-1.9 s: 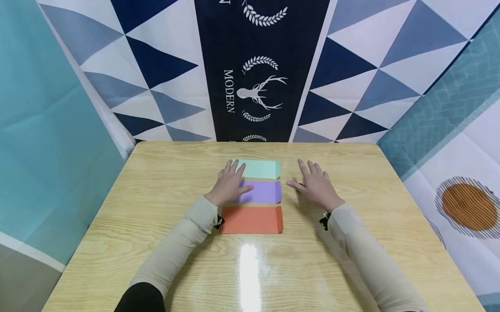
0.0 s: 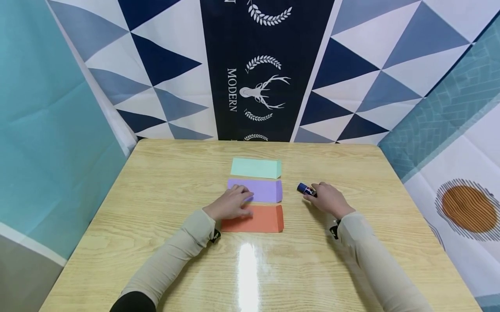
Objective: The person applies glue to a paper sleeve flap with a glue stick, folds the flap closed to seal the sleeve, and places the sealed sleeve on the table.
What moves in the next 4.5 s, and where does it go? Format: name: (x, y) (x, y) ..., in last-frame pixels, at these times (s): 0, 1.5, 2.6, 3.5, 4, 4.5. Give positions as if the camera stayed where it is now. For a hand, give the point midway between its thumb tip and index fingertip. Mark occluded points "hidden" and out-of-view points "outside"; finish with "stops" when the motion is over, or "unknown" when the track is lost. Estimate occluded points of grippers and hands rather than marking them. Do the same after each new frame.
glue stick: (309, 191) (309, 192) (308, 193) (306, 188) (304, 184) (300, 183)
dark blue glue stick cap: (302, 187) (301, 189) (300, 189) (299, 183) (296, 178) (292, 175)
left hand: (262, 204) (264, 218) (265, 218) (264, 217) (263, 220) (262, 221)
right hand: (317, 191) (319, 197) (318, 197) (314, 192) (311, 187) (306, 184)

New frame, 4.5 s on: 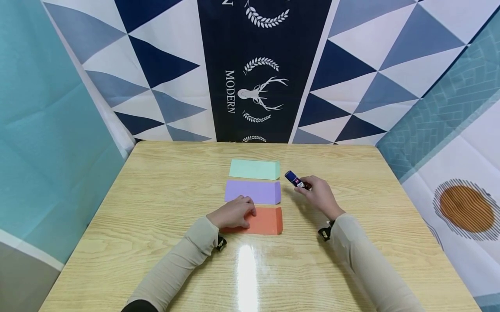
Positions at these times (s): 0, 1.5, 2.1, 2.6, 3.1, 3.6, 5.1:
glue stick: (298, 184) (289, 184) (285, 185) (281, 188) (278, 192) (277, 194) (274, 194)
dark blue glue stick cap: (291, 176) (279, 176) (276, 178) (271, 181) (267, 186) (266, 188) (263, 188)
left hand: (261, 222) (265, 211) (265, 194) (269, 184) (273, 182) (277, 187) (275, 189)
right hand: (305, 185) (293, 185) (290, 187) (286, 191) (283, 193) (282, 195) (277, 195)

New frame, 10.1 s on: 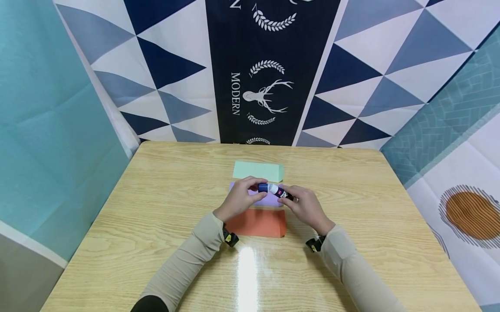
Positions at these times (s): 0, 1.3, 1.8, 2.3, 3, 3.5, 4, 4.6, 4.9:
glue stick: (281, 193) (287, 191) (286, 190) (288, 187) stops
dark blue glue stick cap: (263, 187) (266, 186) (275, 191) hidden hidden hidden (297, 204) stops
left hand: (276, 188) (276, 187) (285, 191) (297, 195) (301, 198) (304, 200) (304, 195) (297, 195) (294, 193)
right hand: (286, 193) (292, 191) (292, 191) (295, 189) stops

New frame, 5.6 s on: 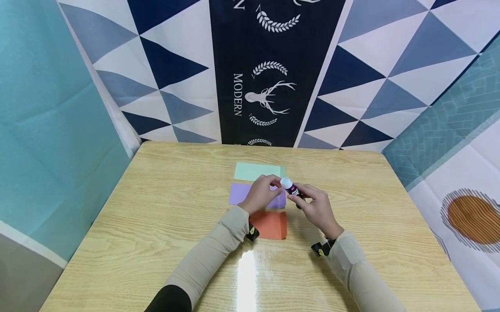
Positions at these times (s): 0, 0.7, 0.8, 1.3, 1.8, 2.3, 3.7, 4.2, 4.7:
glue stick: (291, 188) (289, 191) (288, 191) (286, 195) (286, 197) (286, 197) (281, 194) stops
left hand: (292, 186) (286, 185) (288, 186) (290, 193) (292, 195) (292, 195) (284, 191) stops
right hand: (297, 191) (294, 193) (294, 193) (291, 196) (290, 198) (291, 198) (296, 201) stops

